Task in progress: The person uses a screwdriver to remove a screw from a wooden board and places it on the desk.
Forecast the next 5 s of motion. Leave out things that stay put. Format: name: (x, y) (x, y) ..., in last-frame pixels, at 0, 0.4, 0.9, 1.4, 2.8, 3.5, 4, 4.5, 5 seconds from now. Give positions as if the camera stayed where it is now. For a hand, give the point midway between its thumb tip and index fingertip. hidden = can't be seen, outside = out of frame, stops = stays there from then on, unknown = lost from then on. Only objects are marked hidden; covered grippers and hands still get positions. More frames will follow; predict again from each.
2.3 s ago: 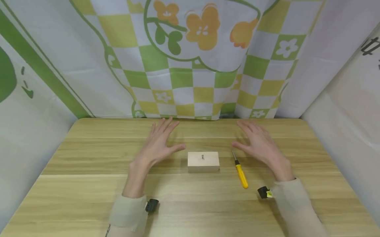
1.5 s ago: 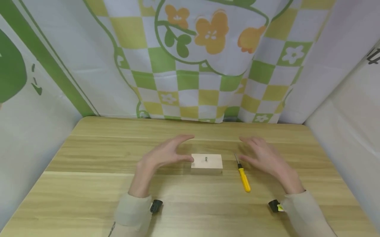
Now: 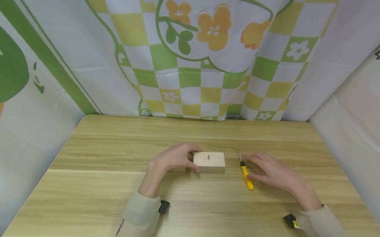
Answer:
yellow-handled screwdriver: (245, 173) (245, 173) (246, 173) (245, 173) (243, 162) (231, 147) (218, 145) (214, 144) (214, 143)
right hand: (238, 165) (238, 169) (239, 176) (239, 182) (244, 158) (232, 143) (217, 138) (211, 137) (209, 136)

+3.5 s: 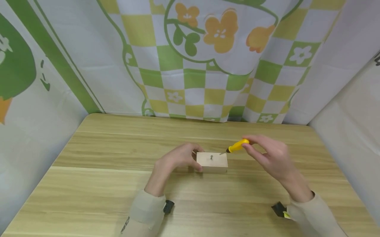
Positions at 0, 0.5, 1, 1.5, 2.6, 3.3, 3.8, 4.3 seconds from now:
yellow-handled screwdriver: (235, 147) (222, 145) (219, 143) stops
right hand: (236, 143) (222, 138) (216, 137) (214, 136) (211, 134) (213, 131) (205, 134) (211, 132)

